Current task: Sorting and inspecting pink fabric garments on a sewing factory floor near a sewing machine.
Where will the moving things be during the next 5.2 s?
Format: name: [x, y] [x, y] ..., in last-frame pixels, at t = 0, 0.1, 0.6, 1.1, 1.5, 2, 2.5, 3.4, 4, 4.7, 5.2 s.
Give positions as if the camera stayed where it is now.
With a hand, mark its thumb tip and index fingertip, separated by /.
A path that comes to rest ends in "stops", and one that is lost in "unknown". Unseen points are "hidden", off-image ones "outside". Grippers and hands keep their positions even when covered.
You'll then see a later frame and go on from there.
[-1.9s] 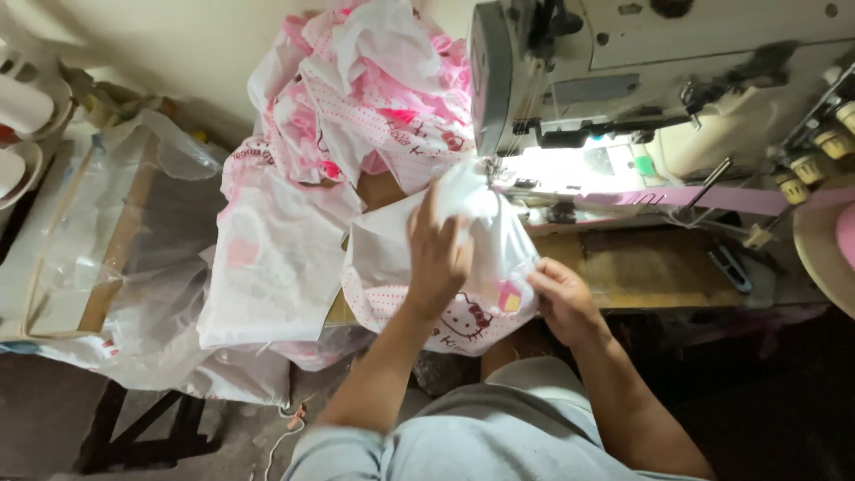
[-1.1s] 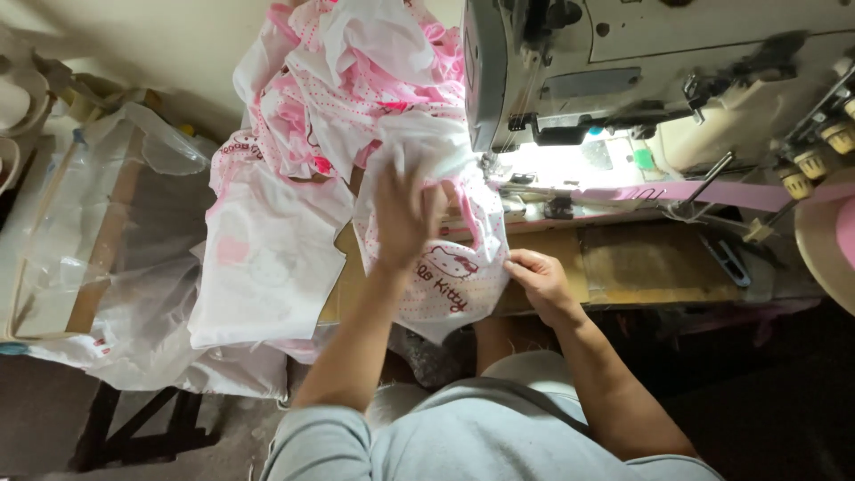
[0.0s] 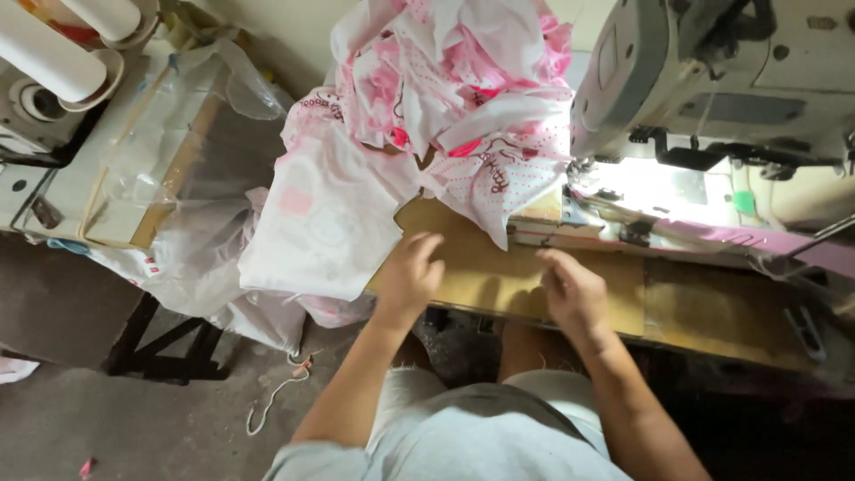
white and pink printed garment: [327, 216] [327, 216] [323, 212] [320, 201] [357, 252] [496, 268] [527, 261] [517, 226] [511, 174] [485, 147] [493, 135]
white and pink printed garment: hidden hidden hidden hidden hidden [371, 259] [371, 259] [371, 259] [371, 259] [352, 235] [322, 239]
left hand: [439, 257]/[444, 234] [394, 269]/[400, 250] [380, 255]/[379, 252] [280, 236]/[285, 232] [408, 178]/[406, 172] [555, 232]/[559, 197] [489, 242]/[498, 238] [484, 207]/[480, 175] [479, 185]/[500, 173] [326, 232]/[335, 218] [395, 262]/[400, 250]
right hand: [545, 271]/[537, 255] [519, 280]/[514, 267] [412, 196]/[404, 191] [377, 160]/[356, 136] [485, 275]/[480, 250] [589, 288]/[582, 292] [584, 288]/[577, 292] [566, 263]/[563, 262] [574, 222]/[566, 216] [465, 189]/[468, 169] [435, 246]/[439, 233]

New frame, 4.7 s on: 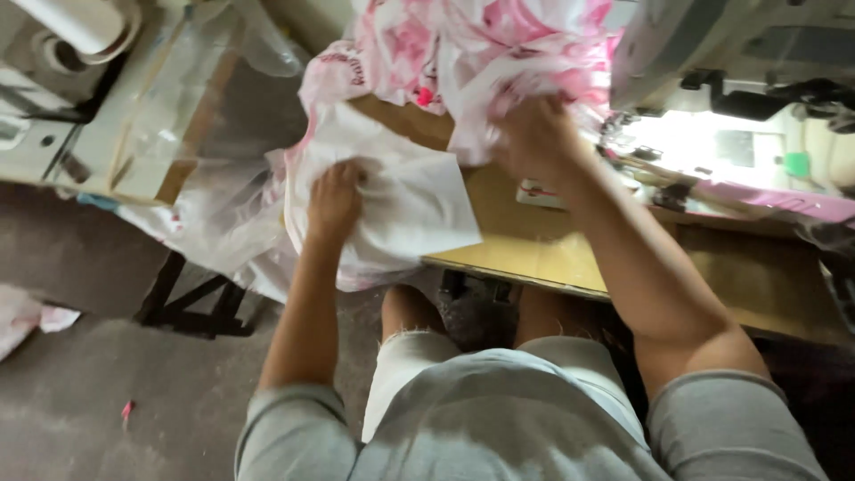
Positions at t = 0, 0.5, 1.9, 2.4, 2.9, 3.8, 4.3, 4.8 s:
white and pink printed garment: [378, 191] [349, 192] [517, 214] [539, 210] [543, 208] [544, 204] [554, 203] [534, 186]
left hand: [350, 189]/[360, 175] [420, 220]/[426, 208] [577, 184]/[590, 153] [587, 139]/[597, 126] [496, 195]/[495, 152] [499, 167]/[487, 139] [521, 153]/[504, 131] [525, 214]/[536, 166]
right hand: [497, 144]/[500, 123] [463, 202]/[469, 189] [601, 240]/[594, 232] [627, 206]/[618, 203] [606, 231]/[598, 234] [593, 222]/[592, 221] [597, 272]/[593, 281] [588, 257]/[590, 233]

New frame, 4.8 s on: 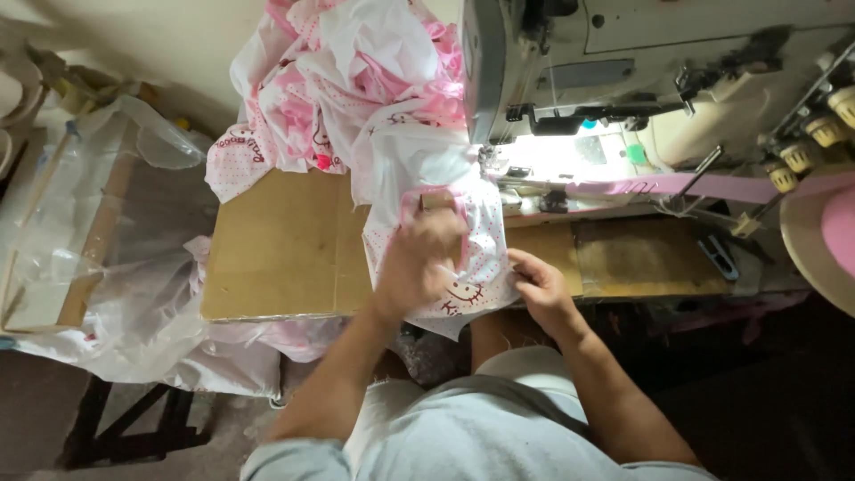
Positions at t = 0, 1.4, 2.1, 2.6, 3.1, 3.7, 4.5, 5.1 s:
white and pink printed garment: [434, 227] [423, 197] [445, 194] [445, 194] [446, 193] [404, 212] [409, 218] [389, 221]
blue and black thread snips: [717, 257] [717, 257] [717, 257] [717, 257] [698, 238] [614, 206] [484, 156] [488, 146]
left hand: [439, 251]/[434, 207] [388, 164]/[383, 137] [322, 223]/[298, 199] [418, 195]/[414, 177] [447, 179]/[435, 145] [421, 200]/[434, 178] [429, 212]/[438, 199] [430, 235]/[439, 225]
right hand: [504, 277]/[499, 255] [699, 314]/[722, 303] [701, 267]/[750, 269] [736, 271]/[739, 265] [704, 245]/[710, 246] [698, 245]/[685, 225] [482, 178]/[491, 169] [482, 173]/[494, 157]

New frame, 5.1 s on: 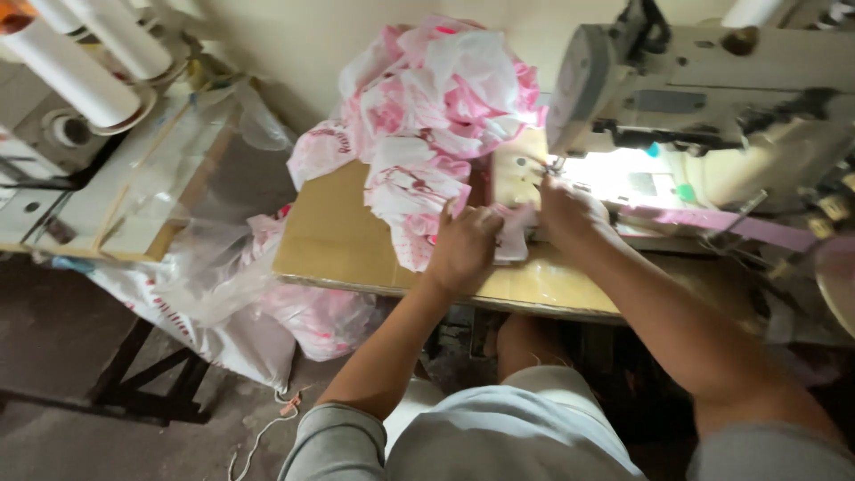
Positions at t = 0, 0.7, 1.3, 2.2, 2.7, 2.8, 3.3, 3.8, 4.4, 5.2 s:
white and pink printed garment: [448, 224] [421, 221] [421, 221] hidden hidden hidden hidden hidden hidden hidden
bundle of pink and white garments: [427, 120] [427, 120] [427, 120] [425, 81] [383, 127] [373, 132] [368, 177] [208, 210] [248, 204] [259, 228]
blue and black thread snips: [546, 175] [567, 267] [567, 267] hidden hidden hidden hidden hidden hidden hidden
large clear plastic bag of garments: [254, 247] [254, 247] [254, 247] [254, 247] [254, 247] [254, 247] [251, 249] [277, 234] [265, 202] [260, 213]
left hand: [487, 239]/[496, 232] [387, 252]/[374, 229] [380, 251]/[370, 229] [394, 120]/[376, 79] [353, 166]/[336, 154] [337, 171]/[318, 159] [278, 295]/[262, 271] [245, 295]/[252, 293] [212, 265]/[222, 255] [197, 324]/[177, 295]
right hand: [536, 198]/[548, 187] [449, 296]/[439, 269] [444, 282]/[434, 256] [446, 73]/[454, 81] [414, 103]/[408, 102] [420, 102]/[417, 102] [388, 143]/[384, 138] [227, 156]/[234, 158] [212, 225]/[210, 227] [247, 252]/[238, 247]

